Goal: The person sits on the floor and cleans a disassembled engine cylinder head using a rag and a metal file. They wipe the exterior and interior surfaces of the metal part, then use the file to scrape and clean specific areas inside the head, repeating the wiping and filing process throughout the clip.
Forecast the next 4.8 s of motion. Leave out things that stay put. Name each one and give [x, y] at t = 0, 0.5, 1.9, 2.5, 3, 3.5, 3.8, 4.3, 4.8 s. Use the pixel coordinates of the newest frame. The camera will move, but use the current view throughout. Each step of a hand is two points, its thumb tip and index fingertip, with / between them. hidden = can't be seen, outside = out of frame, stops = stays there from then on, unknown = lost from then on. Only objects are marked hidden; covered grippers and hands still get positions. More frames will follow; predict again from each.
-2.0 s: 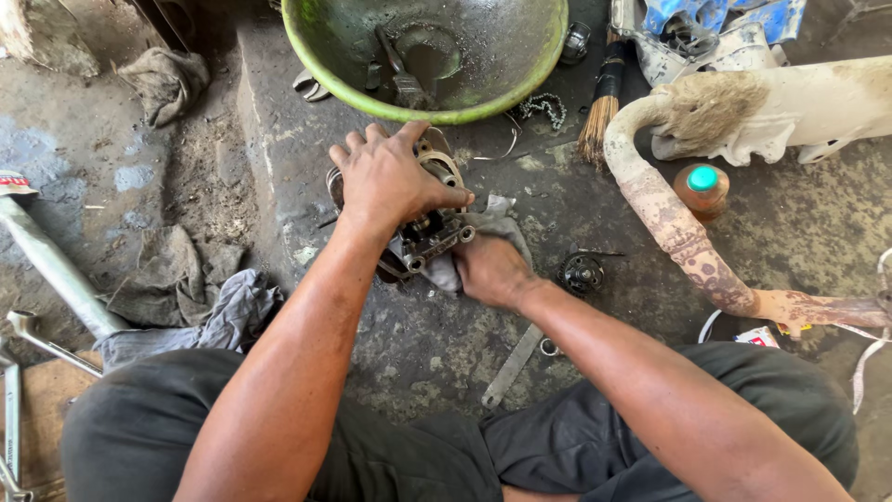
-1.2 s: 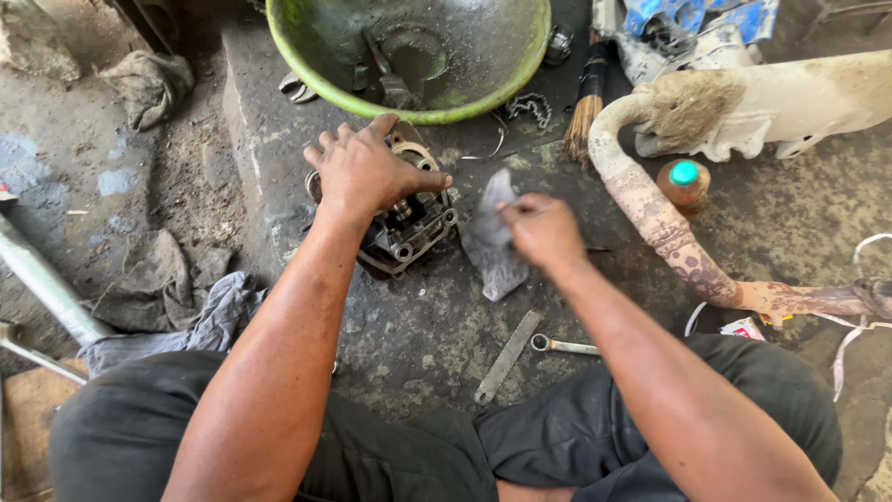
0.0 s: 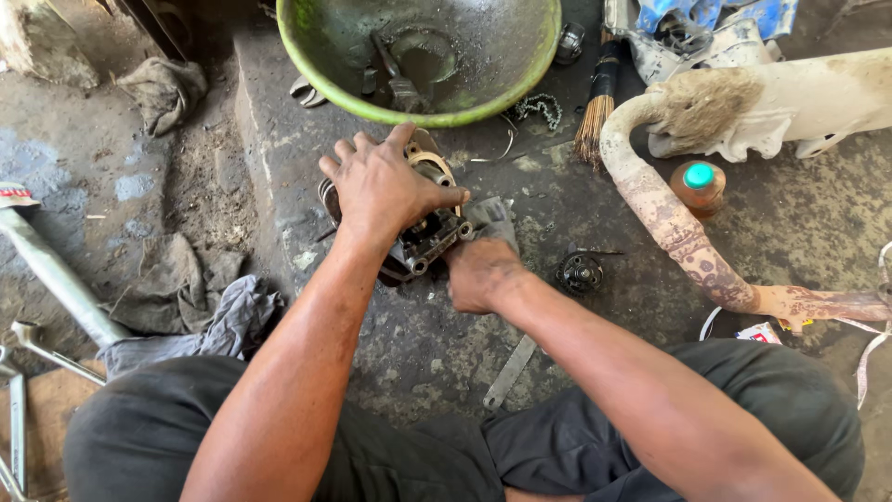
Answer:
metal engine cylinder head: [415, 223] [414, 222] [410, 217] [413, 211] [433, 188] [418, 207] [429, 203] [444, 200] [451, 204]
small grey rag: [491, 226] [487, 235] [489, 272] [506, 254] [419, 271] [509, 294] [476, 181] [492, 212] [493, 204]
left hand: [464, 200]/[404, 119] [460, 195]/[393, 127] [459, 188]/[389, 125] [380, 165]/[372, 150] [416, 166]/[387, 140] [386, 172]/[382, 163] [406, 166]/[403, 157] [431, 170]/[422, 163] [448, 165]/[442, 157]
right hand: [472, 287]/[480, 290] [434, 267]/[428, 247] [515, 285]/[491, 282] [506, 234]/[517, 227] [431, 280]/[424, 215] [529, 283]/[540, 287] [470, 239]/[471, 205] [488, 233]/[479, 223] [460, 237]/[461, 220]

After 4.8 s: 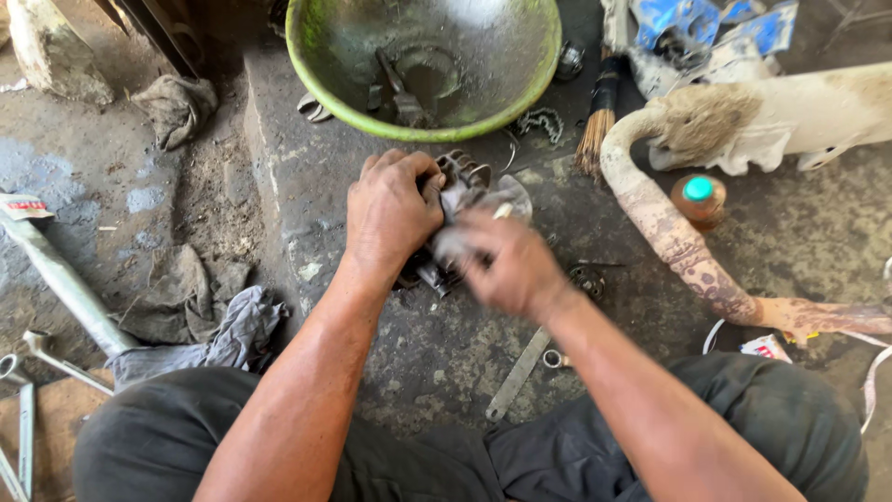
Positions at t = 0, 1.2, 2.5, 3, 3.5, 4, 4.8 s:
metal engine cylinder head: [440, 216] [420, 212] [411, 215] [417, 215] [428, 225] [424, 223] [414, 218]
small grey rag: [481, 216] [460, 197] [470, 220] [422, 152] [439, 159] [428, 135] [469, 166]
left hand: [437, 178]/[431, 170] [403, 150]/[392, 111] [368, 157]/[356, 130] [378, 167]/[372, 151] [395, 185]/[390, 161] [398, 172]/[401, 154] [397, 169]/[397, 153]
right hand: [448, 250]/[450, 232] [445, 253]/[439, 243] [479, 227]/[455, 205] [465, 206]/[457, 176] [471, 182]/[462, 168] [447, 188]/[447, 167] [490, 205]/[489, 189]

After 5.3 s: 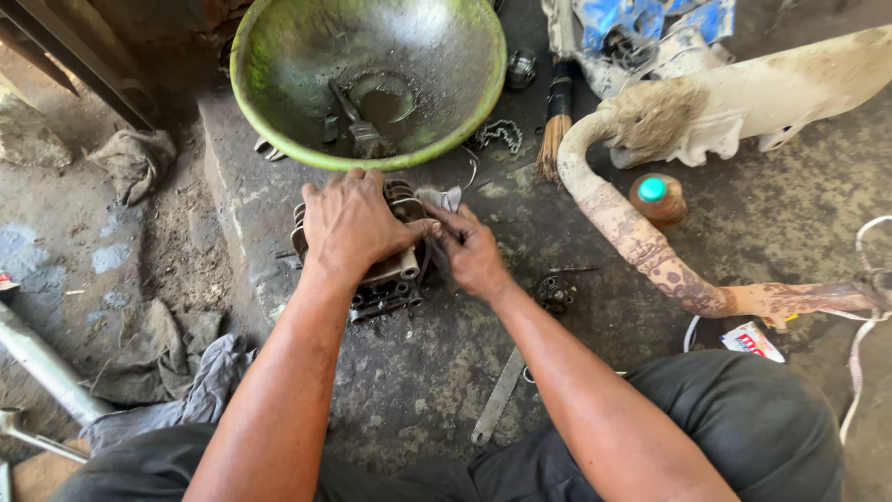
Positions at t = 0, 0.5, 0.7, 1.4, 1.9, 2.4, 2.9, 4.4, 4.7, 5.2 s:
metal engine cylinder head: [379, 258] [366, 255] [385, 257] [373, 245] [368, 245] [363, 239] [368, 238] [398, 230] [398, 242] [390, 247]
small grey rag: [440, 206] [429, 197] [448, 220] [446, 209] [454, 215] [470, 229] [431, 209] [419, 171] [434, 203] [398, 170]
left hand: [435, 229]/[372, 172] [360, 197]/[321, 213] [392, 220]/[356, 205] [341, 185]/[336, 182] [333, 177]/[328, 177] [329, 170]/[322, 169] [331, 172]/[325, 169] [391, 195]/[373, 168] [437, 244]/[390, 191] [411, 236]/[373, 188]
right hand: [433, 232]/[422, 202] [420, 225]/[413, 190] [460, 230]/[459, 215] [462, 212]/[453, 217] [446, 221]/[452, 210] [473, 224]/[467, 208] [452, 246]/[434, 232] [418, 208]/[417, 178] [441, 220]/[432, 208] [444, 210]/[424, 202]

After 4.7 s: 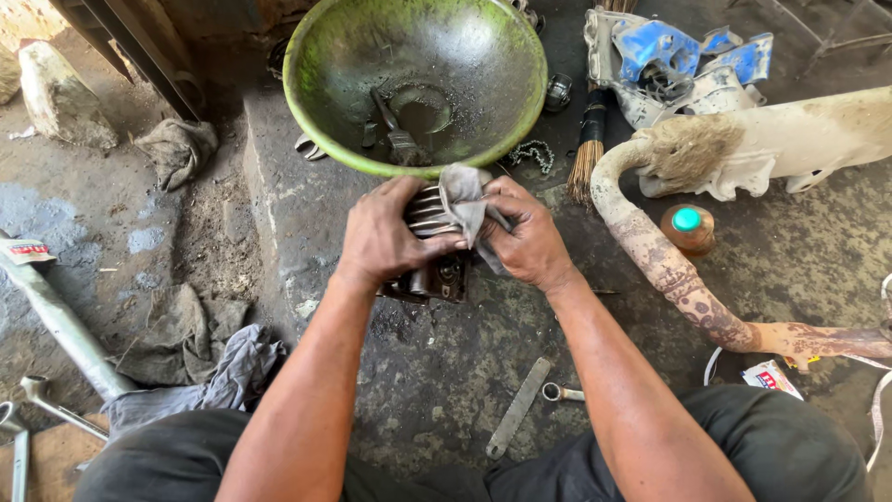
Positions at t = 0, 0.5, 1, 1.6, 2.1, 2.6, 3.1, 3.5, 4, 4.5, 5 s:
metal engine cylinder head: [429, 240] [420, 244] [418, 243] [422, 240] [423, 239] [420, 229] stops
small grey rag: [467, 205] [436, 170] [466, 196] [484, 227] [485, 198] [476, 211] [468, 198] [479, 245] [473, 281] [520, 249] [468, 296]
left hand: [468, 244]/[424, 190] [442, 235]/[408, 186] [437, 231]/[405, 181] [440, 228]/[404, 181] [440, 226]/[400, 180] [417, 201]/[380, 175] [427, 193]/[384, 169] [414, 192]/[374, 182] [415, 183]/[377, 167] [431, 185]/[381, 182] [435, 195]/[390, 186]
right hand: [472, 221]/[464, 210] [477, 212]/[458, 203] [479, 213]/[482, 192] [486, 225]/[489, 221] [491, 226]/[487, 195] [488, 235]/[475, 203] [475, 228]/[449, 214] [476, 243]/[469, 240] [490, 232]/[497, 230] [555, 209]/[564, 220] [400, 240]/[433, 189]

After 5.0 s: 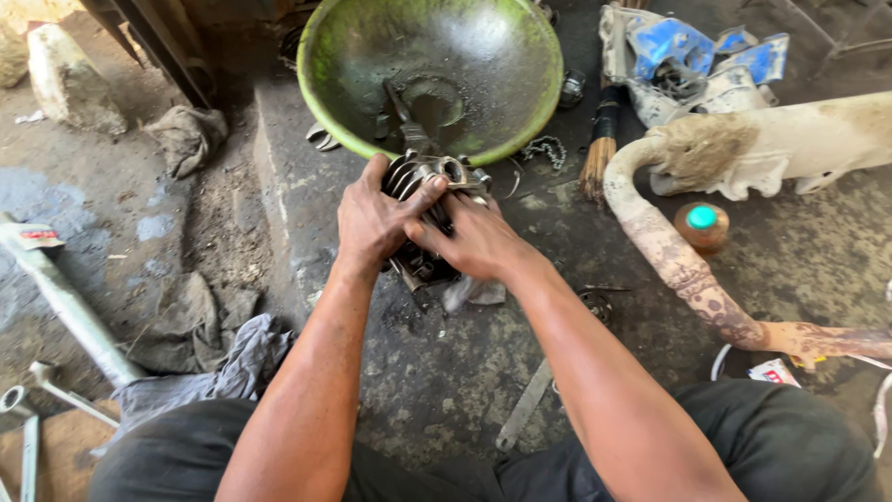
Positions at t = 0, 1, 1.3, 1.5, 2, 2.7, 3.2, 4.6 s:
small grey rag: [474, 289] [489, 286] [460, 197] [487, 284] [459, 199] [456, 275] [545, 257] [564, 303]
left hand: [444, 187]/[398, 177] [446, 185]/[400, 175] [446, 185]/[402, 177] [424, 168]/[405, 171] [424, 164]/[404, 170] [448, 190]/[411, 169] [459, 198]/[419, 172] [466, 204]/[429, 178]
right hand: [409, 231]/[440, 182] [402, 240]/[446, 194] [422, 286]/[439, 207] [409, 232]/[433, 194] [418, 236]/[439, 199] [422, 279]/[443, 219] [565, 222]/[547, 202] [463, 229]/[470, 233]

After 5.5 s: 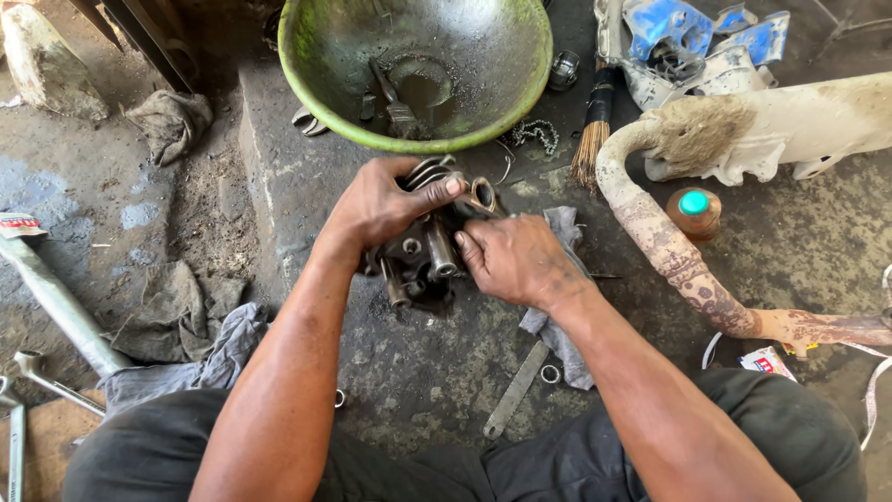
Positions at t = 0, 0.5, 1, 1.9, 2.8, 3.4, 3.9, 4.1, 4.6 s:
metal engine cylinder head: [429, 230] [479, 241] [471, 240] [468, 241] [449, 248] [452, 248] [460, 261] stops
small grey rag: [562, 293] [562, 293] [562, 293] [562, 293] [470, 212] [457, 198] [551, 252] [553, 230] [508, 244]
left hand: [460, 194]/[434, 193] [477, 240]/[447, 184] [457, 266]/[452, 180] [437, 262]/[428, 213] [442, 256]/[425, 234] [439, 258]/[424, 237] [492, 273]/[510, 199] [498, 228]/[487, 196] [521, 179]/[535, 189]
right hand: [465, 240]/[478, 252] [516, 222]/[513, 245] [508, 240]/[497, 228] [533, 227]/[552, 227] [469, 252]/[465, 200] [476, 239]/[455, 225] [579, 222]/[546, 154] [585, 212]/[572, 138] [532, 238]/[533, 144]

